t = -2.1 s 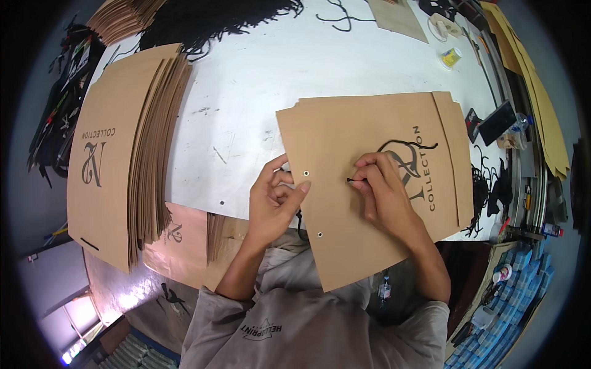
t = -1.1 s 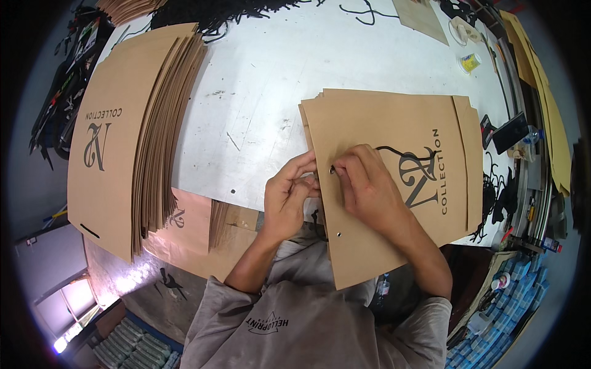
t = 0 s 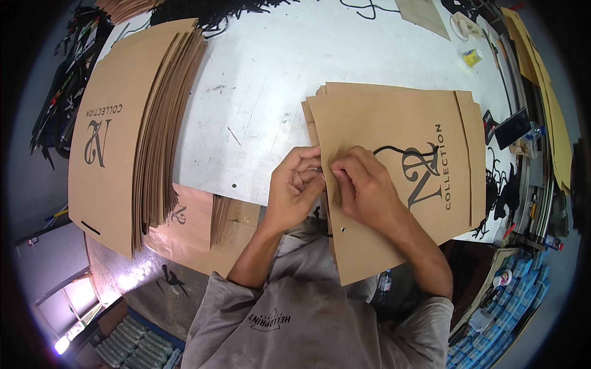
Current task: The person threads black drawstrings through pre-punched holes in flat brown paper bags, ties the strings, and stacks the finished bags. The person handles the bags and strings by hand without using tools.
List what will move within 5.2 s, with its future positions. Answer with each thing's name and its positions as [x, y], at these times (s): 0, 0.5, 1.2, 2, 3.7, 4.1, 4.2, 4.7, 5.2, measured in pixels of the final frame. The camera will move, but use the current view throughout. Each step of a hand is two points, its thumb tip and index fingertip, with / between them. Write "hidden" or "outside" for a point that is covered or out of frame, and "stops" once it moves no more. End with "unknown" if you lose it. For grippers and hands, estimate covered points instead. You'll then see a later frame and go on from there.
black drawstring: [380, 149] [370, 155] [352, 147] [332, 128] [376, 162] [377, 161] [376, 162] [377, 160] [377, 172]
left hand: [322, 177]/[323, 147] [319, 172]/[317, 149] [310, 203]/[306, 183] [301, 178]/[290, 162] [331, 220]/[332, 196] [341, 229]/[339, 191] [341, 229]/[339, 191] [340, 222]/[342, 191] [327, 231]/[333, 206]
right hand: [342, 173]/[340, 168] [333, 194]/[334, 177] [325, 199]/[320, 188] [318, 174]/[320, 170] [367, 226]/[366, 221] [361, 226]/[365, 227] [362, 225]/[366, 226] [362, 225]/[368, 221] [349, 231]/[353, 227]

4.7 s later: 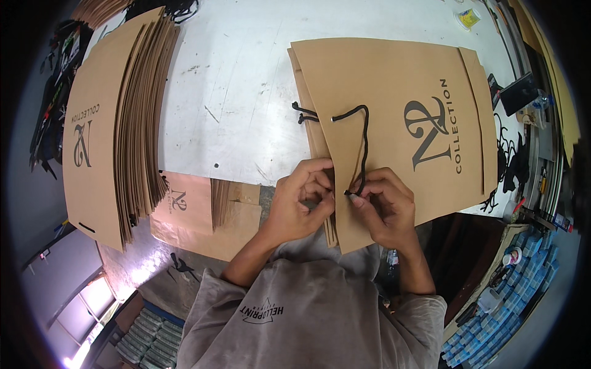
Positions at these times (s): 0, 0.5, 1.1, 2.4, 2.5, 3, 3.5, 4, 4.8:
brown paper bag with logo: [395, 137] [396, 136] [393, 136] [379, 128] [378, 129] [375, 129] [376, 130] [378, 132] [159, 137]
black drawstring: [366, 125] [366, 137] [357, 139] [319, 145] [320, 145] [318, 145] [315, 146] [316, 136] [153, 200]
left hand: [330, 196]/[329, 162] [314, 207]/[316, 179] [269, 203]/[299, 162] [297, 189]/[286, 182] [297, 189]/[288, 187] [302, 192]/[303, 184] [285, 199]/[288, 197] [269, 211]/[265, 195] [245, 139]/[231, 132]
right hand: [354, 198]/[360, 193] [339, 206]/[342, 201] [322, 203]/[321, 189] [315, 189]/[310, 179] [316, 193]/[310, 183] [326, 190]/[316, 186] [317, 204]/[314, 195] [328, 200]/[310, 168] unknown

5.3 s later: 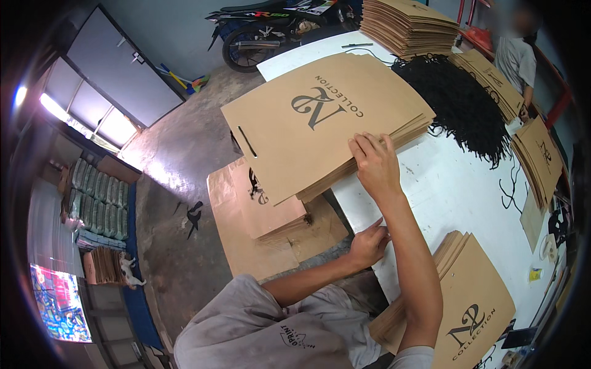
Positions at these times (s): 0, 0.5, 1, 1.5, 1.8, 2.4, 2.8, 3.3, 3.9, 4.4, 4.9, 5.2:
brown paper bag with logo: [319, 118] [333, 110] stops
brown paper bag with logo: [464, 312] [464, 312] [464, 312] [464, 312] [464, 312] [457, 323] [453, 322] stops
black drawstring: hidden hidden outside [488, 352] [485, 355] [479, 324] [469, 325] [465, 326] [462, 326] [459, 318] [459, 314] [457, 300]
left hand: [387, 237]/[392, 223] [388, 239]/[388, 235] [382, 232]/[381, 227] [382, 228]/[380, 224] [390, 243]/[392, 237] [441, 284]/[448, 260] [433, 282]/[442, 274] [432, 286]/[442, 279] [429, 285]/[440, 278] [420, 287]/[427, 279] [437, 285]/[438, 277] [420, 290]/[431, 272]
right hand: [366, 153]/[355, 136] [467, 290]/[477, 278] outside [486, 354]/[491, 352] [489, 350]/[488, 352] [457, 296]/[459, 295] [447, 295]/[450, 293] [444, 293]/[446, 292] [441, 293]/[444, 292] [427, 296]/[433, 288] [426, 300]/[430, 294] [427, 295]/[429, 292]

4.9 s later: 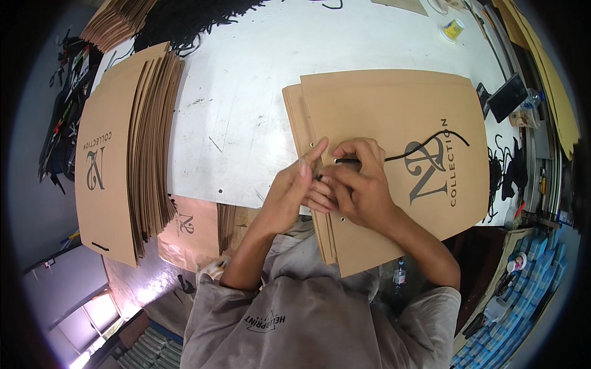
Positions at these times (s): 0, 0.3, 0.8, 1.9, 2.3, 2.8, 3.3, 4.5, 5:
black drawstring: [392, 158] [374, 146] [373, 147] [365, 115] [384, 143] [379, 153] [368, 154] [351, 169] [346, 167]
left hand: [311, 169]/[321, 148] [315, 180]/[309, 151] [315, 171]/[318, 161] [329, 202]/[322, 196] [333, 210]/[332, 185] [338, 217]/[335, 183] [322, 219]/[320, 209] [295, 231]/[295, 221] [332, 217]/[325, 212]
right hand: [331, 185]/[325, 177] [326, 179]/[323, 174] [330, 164]/[324, 166] [409, 168]/[408, 162] [363, 213]/[366, 209] [360, 217]/[358, 210] [330, 230]/[338, 201] [326, 232]/[328, 217] [349, 213]/[349, 199]

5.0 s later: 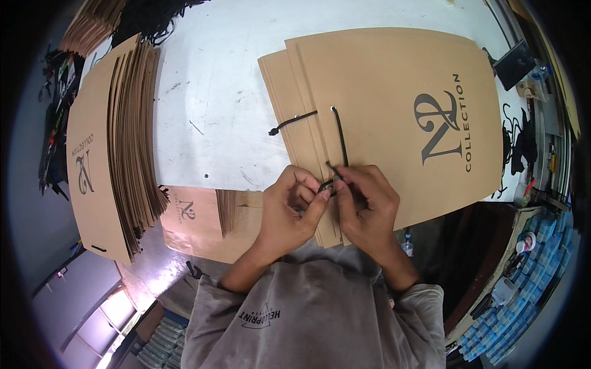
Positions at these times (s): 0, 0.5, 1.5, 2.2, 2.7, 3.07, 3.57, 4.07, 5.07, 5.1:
brown paper bag with logo: [408, 129] [407, 131] [405, 115] [426, 80] [393, 115] [393, 115] [390, 114] [396, 125] [396, 137] [396, 139]
black drawstring: [342, 138] [342, 138] [335, 106] [226, 70] [257, 109] stops
black drawstring: hidden hidden hidden hidden [496, 186] [497, 177] [459, 106] [316, 61] [353, 118] [357, 119]
left hand: [325, 196]/[317, 191] [334, 194]/[336, 189] [279, 176]/[272, 157] [227, 143]/[225, 134] [244, 127]/[245, 123] [259, 107]/[256, 103] [291, 109]/[277, 99] [296, 138]/[292, 113] [298, 153]/[288, 119] [296, 156]/[283, 121]
right hand: [343, 191]/[341, 175] [348, 185]/[345, 186] [401, 66]/[402, 21] [469, 207]/[470, 193] [500, 190]/[500, 193] [499, 185]/[497, 187] [434, 108]/[429, 90] [318, 122]/[320, 118] [291, 166]/[282, 157] [293, 156]/[285, 146]

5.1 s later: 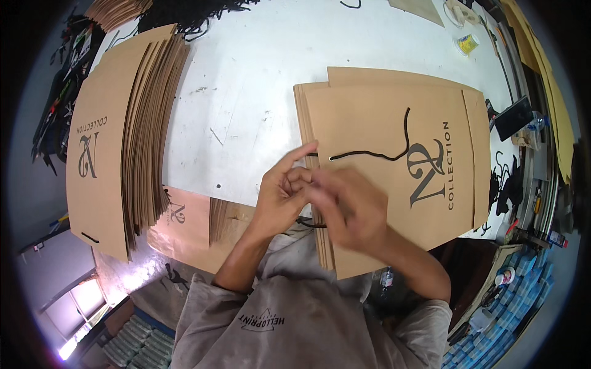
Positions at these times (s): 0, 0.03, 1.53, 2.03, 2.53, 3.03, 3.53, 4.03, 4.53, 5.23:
brown paper bag with logo: [402, 173] [401, 175] [399, 166] [397, 165] [398, 166] [402, 161] [409, 162] [405, 161] [400, 163] [395, 159]
black drawstring: [312, 224] [312, 224] [312, 224] [312, 224] [312, 224] [312, 224] [312, 224] [312, 224] [312, 224] [293, 131]
black drawstring: [374, 154] [377, 155] [360, 143] [356, 155] [357, 153] [360, 163] [348, 168] [337, 164] [335, 162] [326, 168]
left hand: [319, 177]/[311, 144] [316, 179]/[307, 145] [325, 208]/[323, 196] [318, 204]/[324, 182] [324, 215]/[325, 183] [291, 198]/[285, 176] [320, 216]/[321, 207] [313, 205]/[310, 205] [324, 207]/[329, 203] [275, 185]/[273, 175]
right hand: [316, 189]/[310, 180] [317, 179]/[313, 170] [398, 134]/[401, 134] [356, 218]/[356, 210] [347, 213]/[350, 208] [360, 202]/[380, 168] [330, 235]/[324, 224] [331, 207]/[328, 200] [338, 206]/[334, 202] [407, 125]/[413, 79]

